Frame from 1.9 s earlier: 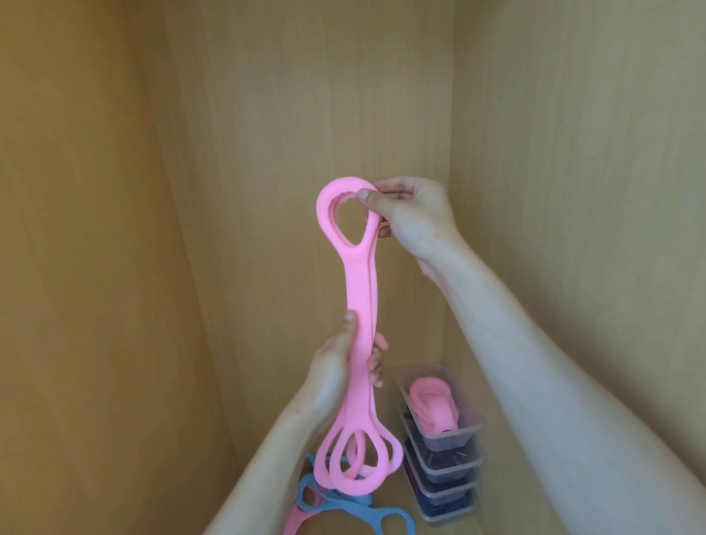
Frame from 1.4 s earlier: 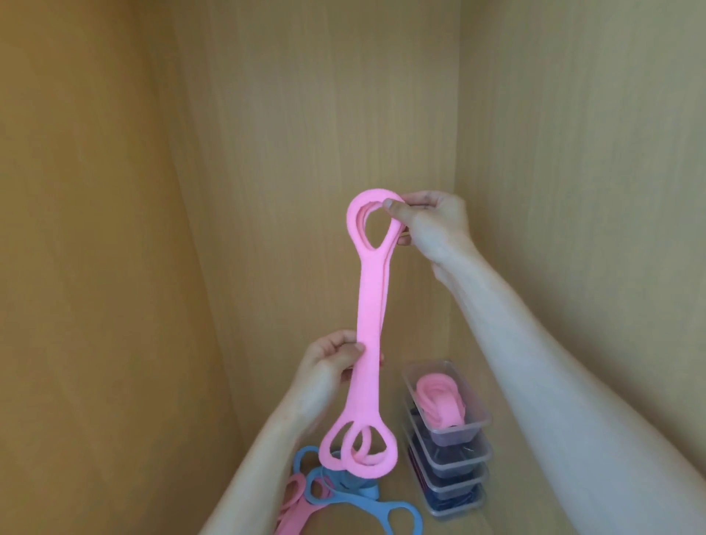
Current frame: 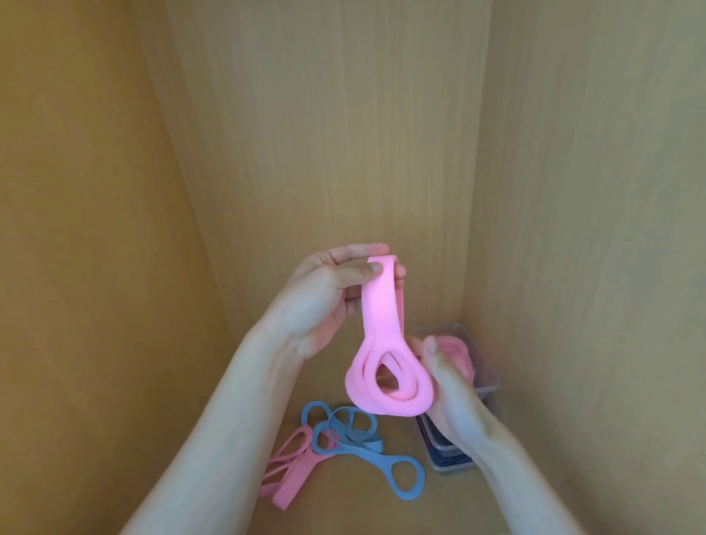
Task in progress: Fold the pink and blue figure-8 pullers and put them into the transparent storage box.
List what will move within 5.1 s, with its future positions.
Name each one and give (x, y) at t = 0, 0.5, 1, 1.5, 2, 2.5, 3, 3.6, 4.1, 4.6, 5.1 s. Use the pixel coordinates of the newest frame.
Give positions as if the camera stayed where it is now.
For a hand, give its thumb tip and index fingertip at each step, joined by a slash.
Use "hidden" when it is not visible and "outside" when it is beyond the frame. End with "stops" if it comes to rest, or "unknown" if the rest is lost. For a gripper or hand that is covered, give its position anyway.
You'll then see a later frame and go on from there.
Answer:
bunch of pink figure-8 pullers: (385, 347) (373, 359) (376, 398) (364, 418) (372, 422) (372, 444) (376, 451) (378, 452) (384, 460) (383, 473) (386, 474)
left hand: (377, 273)/(389, 254) (346, 288)/(352, 270) (339, 348)/(330, 342) (364, 453)/(382, 434) (375, 457)/(382, 433) (353, 446)/(371, 435) (363, 444)/(377, 431) (361, 461)/(369, 437) (359, 454)/(374, 435) (382, 466)/(387, 441) (370, 473)/(376, 459)

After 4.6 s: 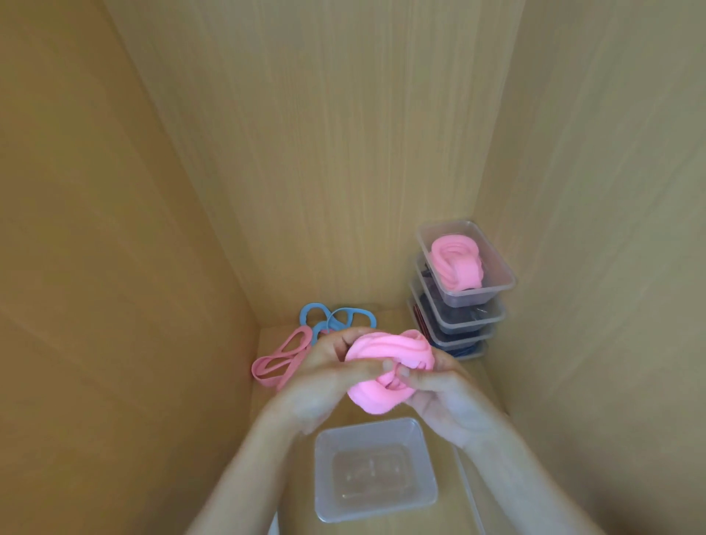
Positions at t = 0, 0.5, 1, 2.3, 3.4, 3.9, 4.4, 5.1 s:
bunch of pink figure-8 pullers: (388, 370) (392, 370) (397, 371) (365, 459) (384, 460) (399, 466) (373, 460) (373, 460)
transparent box lid: (483, 491) (483, 491) (483, 491) (483, 491) (483, 491) (514, 462) (473, 420) (482, 419)
left hand: (387, 364)/(392, 340) (374, 370)/(380, 356) (379, 367)/(382, 353) (377, 491)/(363, 433) (389, 466)/(380, 424) (396, 481)/(406, 445) (424, 445)/(440, 411) (461, 414)/(433, 360)
right hand: (390, 376)/(380, 349) (403, 377)/(390, 348) (400, 382)/(381, 353) (387, 453)/(390, 459) (465, 472)/(472, 475) (466, 482)/(471, 477) (463, 456)/(469, 458) (477, 450)/(486, 463)

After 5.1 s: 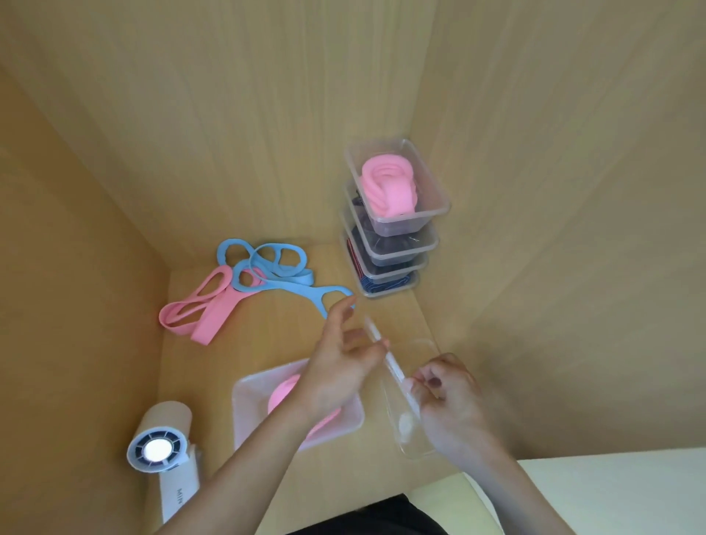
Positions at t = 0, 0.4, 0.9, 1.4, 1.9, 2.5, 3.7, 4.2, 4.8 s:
transparent box lid: (392, 366) (406, 375) (394, 368) (377, 388) (284, 396) (290, 404) stops
left hand: (390, 347)/(362, 295) (397, 348)/(384, 302) (382, 356)/(363, 299) (317, 363)/(325, 367) (237, 372)/(238, 355) (242, 390)/(252, 371) (277, 390)/(278, 358) (295, 396)/(288, 350) (278, 391)/(285, 355)
right hand: (405, 378)/(412, 390) (405, 376)/(408, 387) (412, 373)/(416, 385) (393, 367)/(405, 367) (342, 363)/(341, 346) (347, 356)/(337, 349) (354, 362)/(331, 352) (307, 376)/(311, 343) (296, 397)/(301, 362)

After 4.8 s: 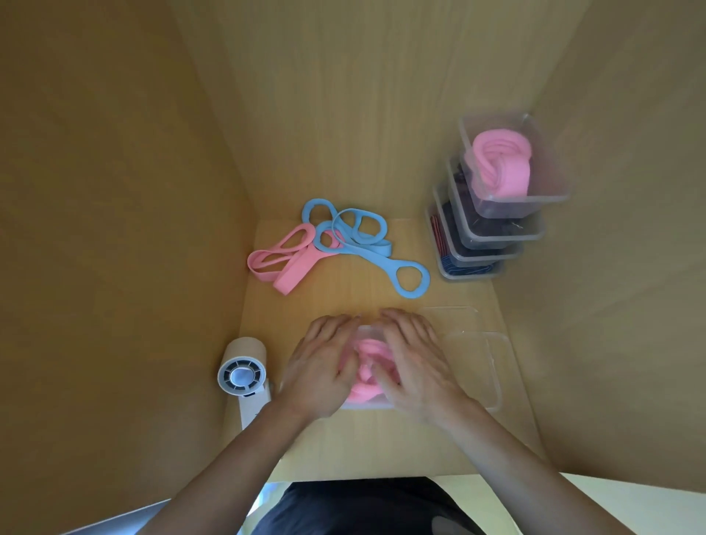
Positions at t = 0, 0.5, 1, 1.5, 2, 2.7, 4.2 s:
bunch of pink figure-8 pullers: (371, 368) (364, 375) (374, 353) (374, 351) (370, 350) (387, 351) (413, 304)
transparent storage box: (370, 370) (359, 369) (366, 348) (366, 345) (364, 343) (386, 338) (414, 292)
transparent box lid: (370, 363) (360, 362) (370, 337) (371, 331) (369, 319) (395, 315) (427, 283)
second transparent storage box: hidden hidden (371, 408) (371, 408) (371, 408) (371, 408) (374, 360)
left hand: (352, 349)/(358, 317) (312, 347)/(320, 322) (352, 363)/(329, 308) (357, 360)/(337, 304) (344, 338)/(336, 307) (354, 305)/(345, 294) (352, 395)/(353, 396)
right hand: (368, 359)/(374, 327) (363, 413)/(364, 339) (365, 383)/(381, 316) (365, 371)/(381, 311) (365, 346)/(374, 316) (385, 311)/(388, 324) (418, 281)/(425, 281)

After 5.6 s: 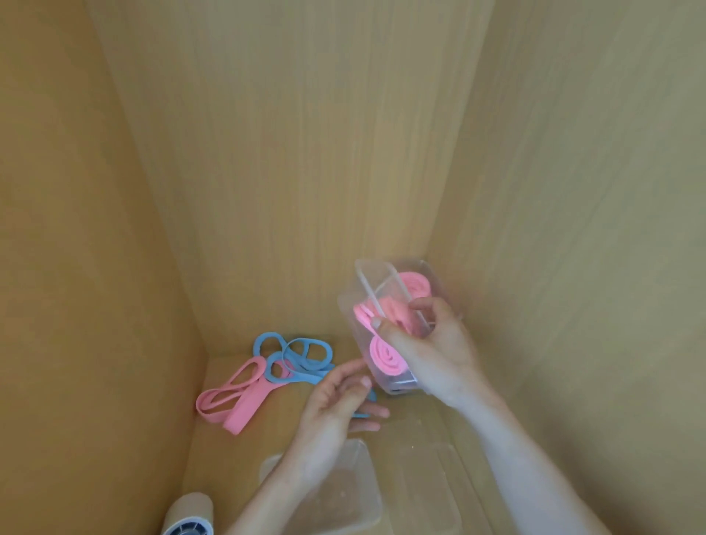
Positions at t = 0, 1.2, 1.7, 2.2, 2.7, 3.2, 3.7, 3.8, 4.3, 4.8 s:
bunch of pink figure-8 pullers: (383, 331) (414, 268) stops
transparent storage box: (384, 325) (418, 274) stops
transparent box lid: (397, 300) (421, 263) stops
pink figure-8 puller: (250, 404) (250, 404) (250, 404) (241, 408) (264, 363) (316, 348) (376, 342) (382, 340) (394, 317) (355, 283)
pink figure-8 puller: (225, 393) (225, 393) (225, 393) (225, 393) (225, 393) (240, 389) (224, 395) (228, 394) (253, 365) (296, 400)
left hand: (363, 382)/(371, 368) (299, 449)/(314, 443) (272, 475)/(281, 465) (220, 501)/(237, 482) (204, 510)/(217, 495) (237, 406)/(248, 399) (267, 376)/(260, 368) (270, 379)/(262, 369) (251, 367)/(249, 370) (283, 372)/(302, 372)
right hand: (376, 324)/(404, 305) (379, 298)/(394, 279) (333, 439)/(326, 434) (253, 426)/(229, 398) (259, 373)/(257, 368) (316, 343)/(310, 344) (364, 351)/(363, 352) (375, 354)/(369, 354) (390, 318)/(390, 330) (348, 294)/(349, 295)

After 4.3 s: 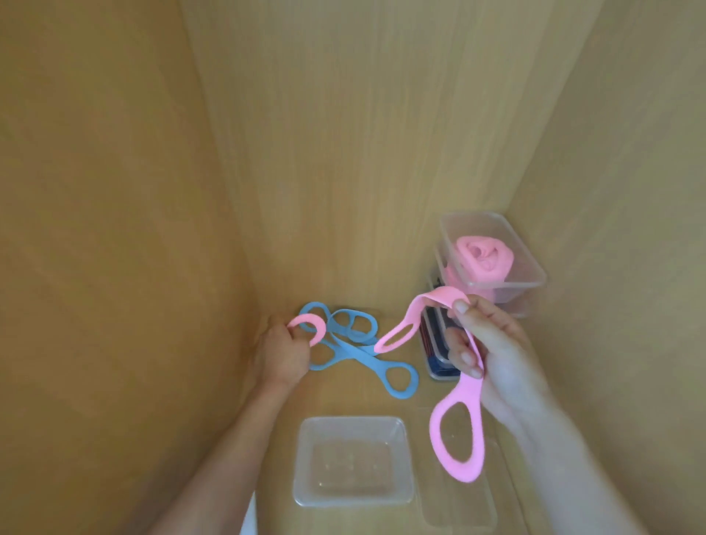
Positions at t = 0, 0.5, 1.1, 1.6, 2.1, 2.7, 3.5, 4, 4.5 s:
pink figure-8 puller: (455, 303) (417, 261) (378, 332) (416, 266) (402, 234) (442, 182) (420, 159) (440, 180) (425, 194)
pink figure-8 puller: (300, 328) (339, 369) (342, 314) (420, 275) (381, 237) (427, 189) (426, 161) (435, 189) (427, 207)
left hand: (299, 331)/(296, 333) (329, 342)/(348, 344) (340, 253)/(351, 256) (416, 163)/(429, 167) (418, 127)/(423, 122) (474, 71)/(463, 66) (459, 90)/(474, 68) (471, 84)/(490, 71) (443, 92)/(452, 84)
right hand: (450, 305)/(448, 317) (407, 273)/(408, 275) (386, 386)/(382, 389) (442, 161)/(465, 148) (439, 103)/(449, 104) outside (471, 220)/(454, 233) unknown

